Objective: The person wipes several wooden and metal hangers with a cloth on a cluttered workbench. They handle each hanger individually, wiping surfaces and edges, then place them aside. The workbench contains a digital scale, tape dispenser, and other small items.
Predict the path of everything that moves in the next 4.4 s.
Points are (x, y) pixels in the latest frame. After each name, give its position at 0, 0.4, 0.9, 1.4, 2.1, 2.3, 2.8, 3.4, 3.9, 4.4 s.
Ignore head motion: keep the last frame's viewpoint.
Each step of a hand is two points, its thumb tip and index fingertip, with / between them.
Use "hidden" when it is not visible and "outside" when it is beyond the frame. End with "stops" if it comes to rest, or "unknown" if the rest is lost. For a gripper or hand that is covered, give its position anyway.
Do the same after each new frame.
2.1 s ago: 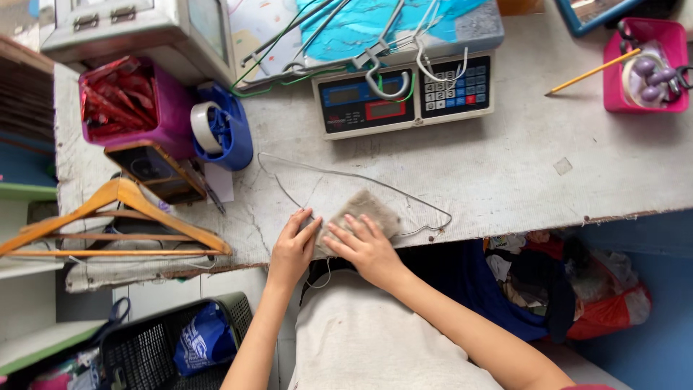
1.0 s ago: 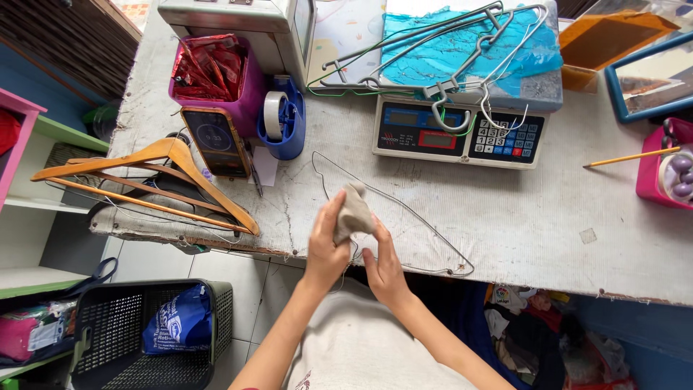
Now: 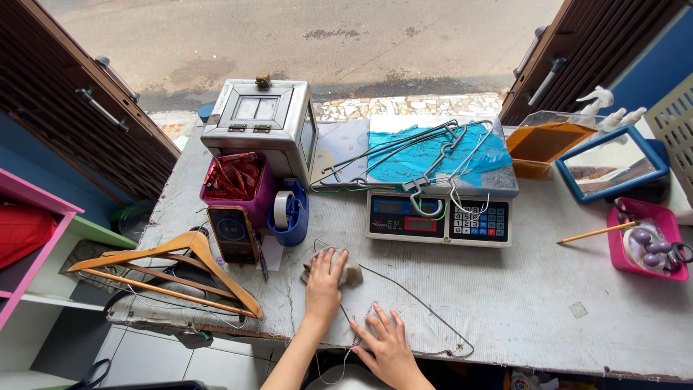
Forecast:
beige cloth: (334, 268) (349, 306) (330, 265) (355, 290) (376, 269) (410, 295) (358, 254) (383, 253) (385, 281) (313, 267)
thin metal wire hanger: (384, 311) (382, 307) (384, 316) (378, 299) (378, 295) (383, 297) (389, 304) (385, 302) (384, 304) (380, 299)
left hand: (331, 283)/(344, 251) (353, 326)/(362, 292) (335, 277)/(343, 248) (342, 295)/(347, 264) (381, 278)/(380, 257) (407, 304)/(412, 285) (369, 268)/(366, 240) (369, 270)/(375, 243) (385, 296)/(394, 273) (321, 283)/(328, 258)
right hand: (355, 349)/(353, 323) (357, 348)/(359, 329) (352, 348)/(351, 322) (350, 339)/(355, 318) (360, 319)/(356, 307) (362, 321)/(359, 306) (354, 338)/(357, 317) (358, 344)/(356, 317) (359, 340)/(363, 323) (354, 337)/(351, 311)

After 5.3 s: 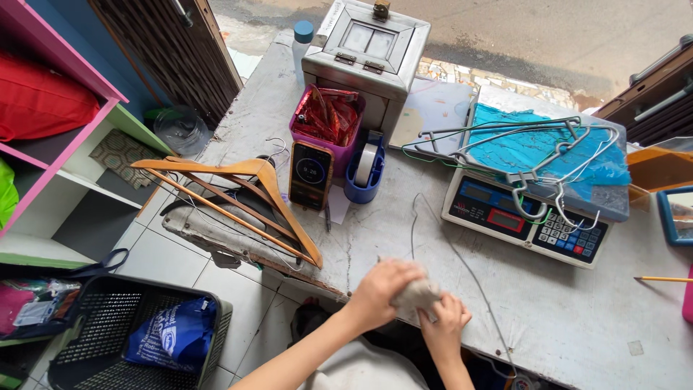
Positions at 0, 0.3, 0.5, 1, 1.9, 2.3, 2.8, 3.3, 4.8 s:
beige cloth: (414, 292) (387, 301) (367, 307) (401, 249) (377, 231) (377, 231) (377, 231) (391, 233) (561, 384)
thin metal wire hanger: (453, 287) (448, 286) (451, 289) (452, 287) (425, 285) (244, 212) (242, 195) (248, 192) (248, 192)
grey plastic hanger: (514, 149) (514, 149) (514, 149) (514, 149) hidden hidden hidden hidden (543, 135)
left hand: (396, 298)/(419, 276) (369, 321)/(386, 318) (344, 328)/(362, 327) (394, 264)/(412, 258) (342, 273)/(361, 267) (221, 225)/(230, 222) (223, 218)/(228, 212) (206, 201)/(192, 199) (580, 116)/(570, 111)
right hand: (417, 307)/(420, 299) (416, 300)/(417, 293) (413, 297)/(417, 294) (411, 306)/(420, 296) (428, 298)/(429, 290) (266, 217)/(285, 186) (289, 230)/(296, 202) (364, 248)/(399, 223) (574, 385)/(548, 359)

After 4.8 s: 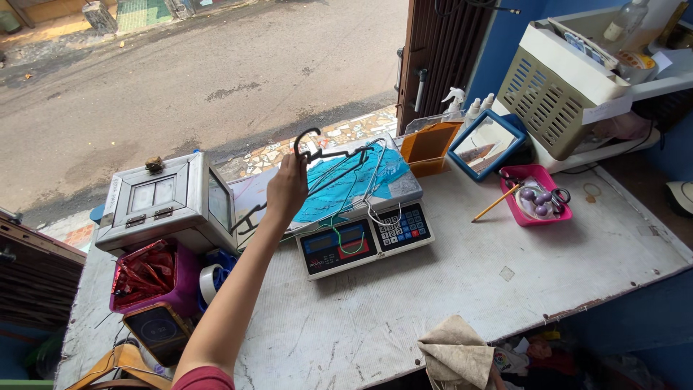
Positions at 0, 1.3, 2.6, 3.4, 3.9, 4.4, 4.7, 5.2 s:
beige cloth: (457, 353) (444, 356) (505, 328) (391, 323) (294, 338) (349, 320) (285, 356) (364, 334)
grey plastic hanger: (306, 182) (302, 138) (369, 357) (338, 345) (317, 346) (305, 354) (307, 360) (293, 368)
left hand: (305, 163)/(300, 161) (330, 109)/(324, 109) (351, 331)/(349, 335) (286, 369)/(299, 342) (287, 364)/(289, 347) (282, 363)/(285, 343) (267, 363)/(273, 346) (267, 365)/(273, 349)
right hand: (472, 342)/(449, 333) (475, 351)/(453, 341) (530, 331)/(514, 307) (383, 341)/(400, 316) (307, 360)/(291, 335) (357, 340)/(343, 311) (306, 368)/(284, 345) (372, 349)/(364, 321)

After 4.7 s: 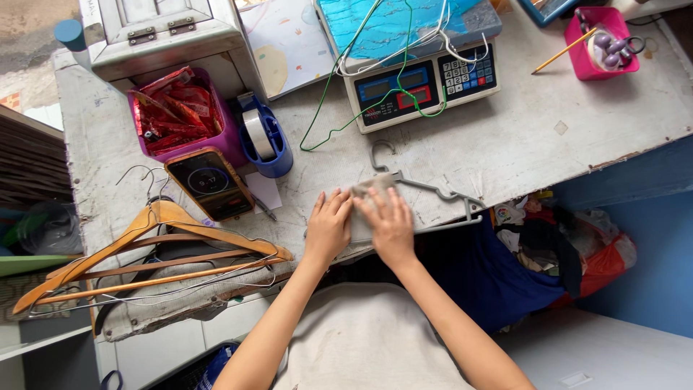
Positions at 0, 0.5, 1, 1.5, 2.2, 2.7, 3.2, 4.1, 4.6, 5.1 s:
beige cloth: (374, 204) (445, 184) (380, 186) (402, 151) (367, 195) (370, 223) (365, 223) (331, 237) (349, 243) (345, 235)
left hand: (343, 215)/(349, 199) (346, 216)/(352, 201) (346, 215)/(351, 202) (347, 215)/(353, 202) (348, 217)/(346, 203) (343, 233)/(358, 203) (371, 225)/(365, 198) (313, 226)/(333, 221) (364, 261)/(356, 229) (319, 236)/(321, 213)
right hand: (380, 219)/(360, 198) (441, 201)/(436, 176) (386, 205)/(372, 192) (403, 170)/(398, 142) (371, 217)/(356, 195) (392, 195)/(386, 177) (398, 195)/(386, 178) (405, 194)/(388, 174) (400, 196)/(386, 173) (330, 271)/(330, 241)

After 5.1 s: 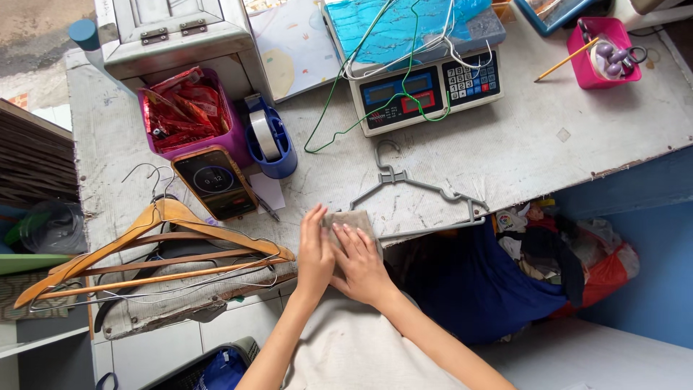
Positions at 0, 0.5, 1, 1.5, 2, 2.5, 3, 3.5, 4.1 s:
beige cloth: (350, 232) (352, 231) (355, 230) (480, 207) (515, 234) (478, 247) (510, 206) (372, 244) (354, 228)
grey plastic hanger: (398, 206) (402, 204) (400, 203) (398, 203) (408, 207) (441, 215) (517, 165) (408, 210) (400, 208)
left hand: (324, 232)/(326, 209) (332, 235)/(332, 216) (332, 243)/(333, 217) (330, 235)/(336, 220) (359, 245)/(359, 239) (381, 262)/(383, 254) (375, 258)/(377, 241) (313, 225)/(325, 218) (340, 234)/(341, 210)
right hand: (334, 268)/(335, 237) (346, 255)/(337, 240) (353, 248)/(339, 237) (476, 223)/(469, 207) (529, 231)/(521, 217) (497, 228)/(489, 217) (497, 218)/(501, 204) (381, 256)/(366, 250) (358, 255)/(359, 228)

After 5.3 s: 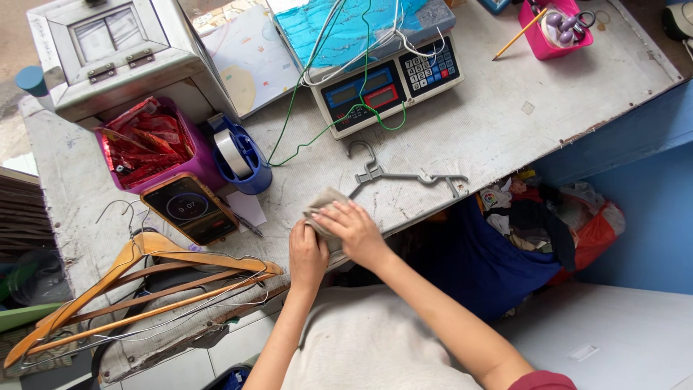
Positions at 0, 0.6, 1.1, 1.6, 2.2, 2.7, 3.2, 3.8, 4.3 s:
beige cloth: (328, 211) (368, 167) (370, 158) (434, 170) (341, 244) (460, 191) (466, 183) (348, 246) (316, 247)
left hand: (319, 234)/(313, 221) (319, 228)/(317, 225) (318, 228)/(315, 224) (315, 227)/(313, 222) (320, 234)/(314, 221) (316, 230)/(314, 224) (317, 231)/(315, 226) (348, 265)/(321, 232) (325, 264)/(308, 230)
right hand: (343, 231)/(316, 215) (390, 183)/(368, 159) (384, 171)/(365, 152) (448, 185)/(429, 167) (353, 258)/(323, 248) (472, 211)/(452, 189) (470, 205)/(461, 179) (375, 234)/(353, 226) (357, 225)/(351, 209)

